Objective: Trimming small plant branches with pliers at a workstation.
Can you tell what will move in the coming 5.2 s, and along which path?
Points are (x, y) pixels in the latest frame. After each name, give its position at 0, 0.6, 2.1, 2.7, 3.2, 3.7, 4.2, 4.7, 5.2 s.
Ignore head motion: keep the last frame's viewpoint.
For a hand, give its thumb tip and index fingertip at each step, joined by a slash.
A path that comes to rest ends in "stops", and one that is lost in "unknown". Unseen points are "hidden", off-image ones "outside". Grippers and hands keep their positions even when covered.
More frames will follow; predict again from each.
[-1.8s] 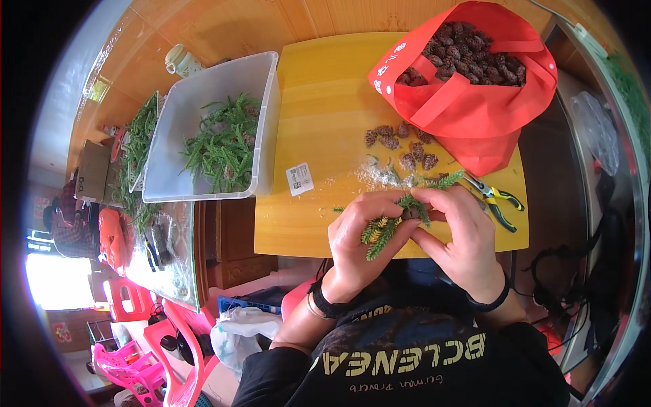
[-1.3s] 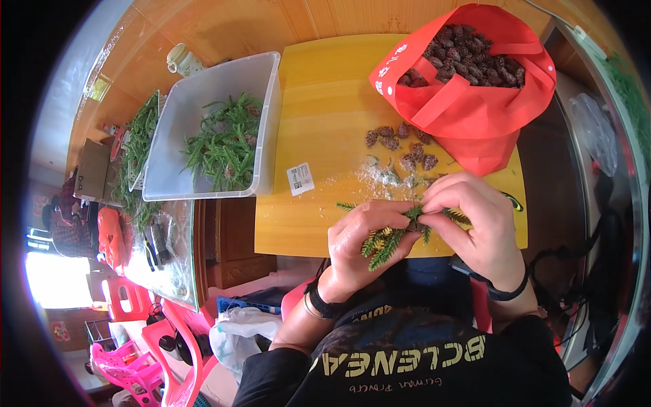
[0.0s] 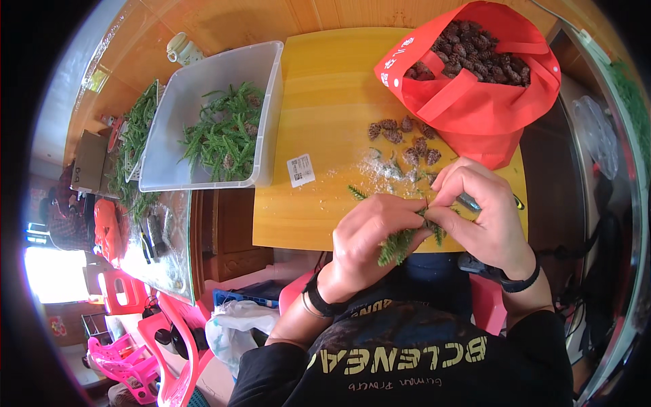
green pine sprig bunch: (405, 234) (403, 222) (409, 220) (406, 222) (412, 214) (412, 225) (390, 248) (382, 255) (379, 259)
yellow and black pliers: (517, 201) (517, 201) (517, 201) (517, 201) (517, 201) (488, 191) (509, 199) (464, 231) (459, 238)
left hand: (424, 232)/(415, 220) (418, 223)/(405, 210) (414, 228)/(400, 211) (420, 229)/(407, 210) (418, 220)/(402, 205) (410, 227)/(390, 201) (398, 235)/(387, 211) (385, 247)/(382, 226) (389, 249)/(387, 232)
right hand: (430, 211)/(444, 202) (433, 211)/(436, 194) (441, 210)/(420, 184) (435, 206)/(445, 195) (468, 185)/(467, 171) (494, 209)/(499, 187) (516, 221)/(523, 217) (476, 258)/(485, 240) (468, 258)/(482, 242)

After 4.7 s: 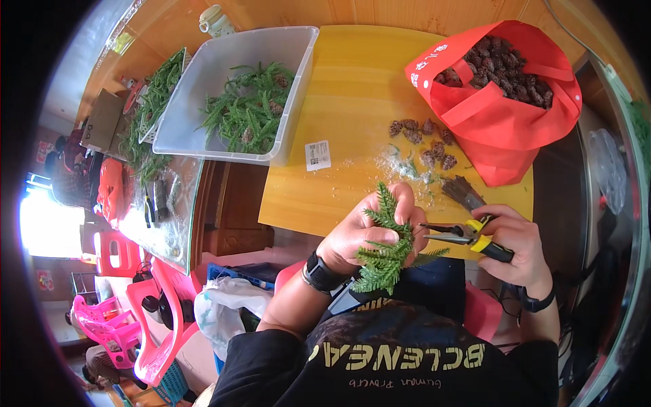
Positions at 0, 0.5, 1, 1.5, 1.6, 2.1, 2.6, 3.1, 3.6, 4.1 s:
green pine sprig bunch: (392, 244) (388, 248) (389, 248) (405, 238) (411, 231) (403, 211) (389, 235) (393, 227) (390, 234) (391, 227)
yellow and black pliers: (470, 236) (465, 243) (469, 242) (470, 236) (471, 232) (469, 228) (465, 232) (463, 226) (457, 231) (456, 226)
left hand: (397, 236)/(395, 217) (401, 238)/(399, 223) (406, 241)/(403, 223) (416, 242)/(395, 210) (417, 237)/(397, 212) (411, 209)/(403, 204) (403, 230)/(386, 210) (411, 222)/(389, 202) (405, 228)/(388, 208) (401, 216)/(386, 198)
right hand: (478, 264)/(488, 248) (471, 263)/(486, 249) (469, 261)/(487, 248) (469, 258)/(485, 245) (469, 256)/(486, 245) (477, 254)/(489, 249) (467, 267)/(477, 248) (464, 253)/(479, 244) (460, 268)/(468, 245) (454, 262)/(468, 252)

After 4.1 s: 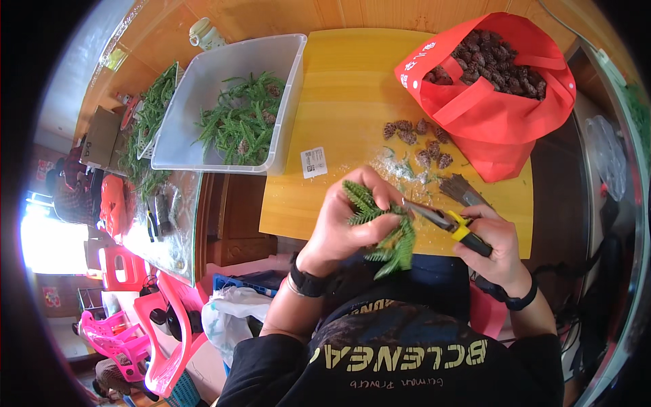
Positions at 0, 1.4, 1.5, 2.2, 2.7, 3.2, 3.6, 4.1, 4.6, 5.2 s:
green pine sprig bunch: (387, 230) (384, 229) (385, 231) (396, 210) (383, 235) (398, 211) (387, 229) (397, 219) (382, 236) (382, 238)
left hand: (396, 219)/(380, 202) (393, 220)/(383, 203) (395, 218)/(384, 202) (395, 206)/(387, 204) (389, 217)/(386, 208) (398, 208)/(391, 195) (393, 214)/(399, 201) (398, 215)/(401, 200) (388, 224)/(401, 213) (389, 220)/(405, 216)
right hand: (453, 262)/(467, 250) (453, 265)/(460, 242) (453, 267)/(459, 243) (454, 249)/(468, 246) (455, 263)/(450, 238) (458, 250)/(472, 244) (454, 258)/(454, 233) (452, 258)/(461, 248) (450, 263)/(449, 236) (450, 263)/(464, 245)

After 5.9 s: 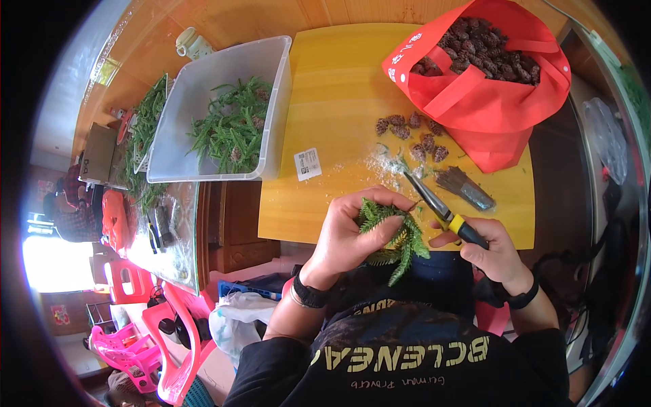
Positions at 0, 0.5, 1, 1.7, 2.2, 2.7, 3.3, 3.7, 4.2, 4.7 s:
green pine sprig bunch: (397, 234) (405, 226) (409, 223) (399, 231) (377, 235) (376, 235) (377, 239) (375, 242) (386, 231) (382, 225)
yellow and black pliers: (451, 218) (448, 206) (441, 205) (447, 206) (455, 213) (455, 213) (456, 218) (457, 220) (462, 214) (460, 221)
left hand: (394, 224)/(405, 209) (402, 218)/(409, 202) (409, 218)/(413, 198) (400, 220)/(405, 203) (371, 205)/(396, 209) (374, 203)/(397, 214) (381, 206)/(399, 223) (383, 211)/(397, 227) (388, 230)/(393, 210) (392, 228)/(390, 208)
right hand: (457, 251)/(443, 236) (460, 240)/(436, 219) (448, 241)/(433, 226) (448, 238)/(443, 224) (453, 253)/(463, 226) (451, 249)/(468, 225) (450, 252)/(470, 227) (450, 255)/(470, 228) (459, 257)/(473, 230) (459, 262)/(475, 236)

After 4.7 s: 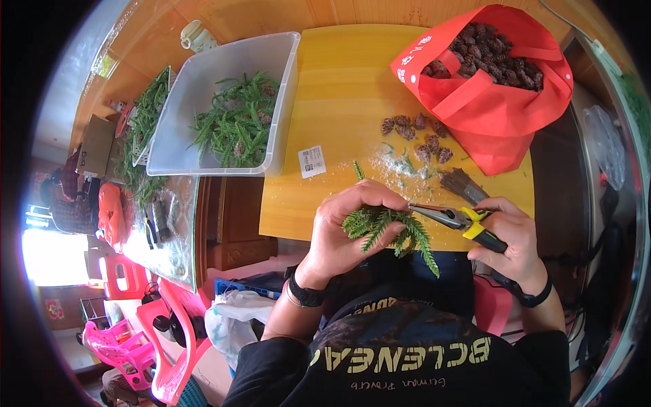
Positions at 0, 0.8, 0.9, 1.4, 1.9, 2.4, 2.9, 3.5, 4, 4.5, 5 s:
green pine sprig bunch: (392, 224) (380, 207) (378, 204) (389, 203) (396, 207) (393, 216) (386, 195) (386, 203) (391, 203) (395, 197) (393, 193)
yellow and black pliers: (466, 222) (467, 215) (465, 211) (472, 227) (478, 240) (479, 258) (484, 192) (475, 203) (475, 207) (473, 203) (485, 189)
left hand: (401, 227)/(400, 207) (393, 211)/(388, 198) (392, 208)/(388, 195) (397, 211)/(396, 200) (406, 216)/(410, 212) (402, 237)/(400, 230) (406, 206)/(393, 189) (403, 209)/(395, 197) (406, 209)/(398, 195) (408, 205)/(400, 194) (413, 216)/(399, 181)
right hand: (465, 262)/(480, 237) (472, 254)/(505, 227) (471, 250)/(506, 223) (484, 258)/(497, 233) (498, 264)/(495, 259) (514, 265)/(498, 294) (485, 232)/(493, 200) (484, 228)/(495, 203) (485, 231)/(501, 207) (487, 232)/(502, 207) (493, 218)/(505, 189)

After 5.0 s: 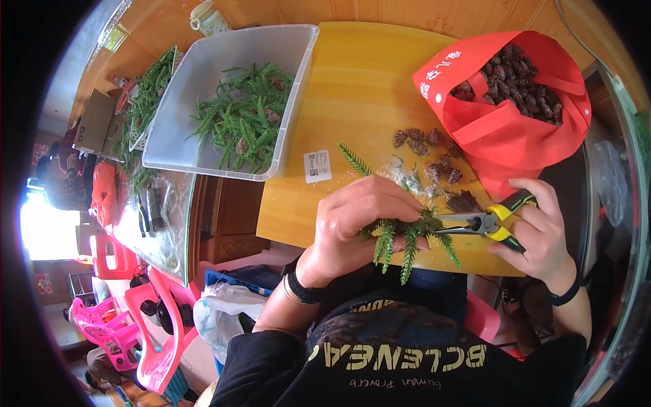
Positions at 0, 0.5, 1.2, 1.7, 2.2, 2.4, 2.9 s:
green pine sprig bunch: (407, 226) (407, 235) (407, 246) (410, 234) (414, 235) (420, 231) (321, 152)
yellow and black pliers: (492, 223) (490, 225) (484, 234) (483, 227) (483, 227) (484, 230) (517, 203)
left hand: (423, 250)/(414, 215) (422, 257)/(413, 224) (415, 256)/(414, 228) (417, 252)/(414, 215) (418, 251)/(412, 210) (421, 245)/(415, 213) (324, 156)/(312, 131)
right hand: (496, 251)/(512, 225) (495, 250)/(512, 218) (489, 260)/(511, 238) (483, 270)/(499, 235) (483, 268)/(498, 235) (482, 267)/(502, 239) (517, 237)/(518, 231)

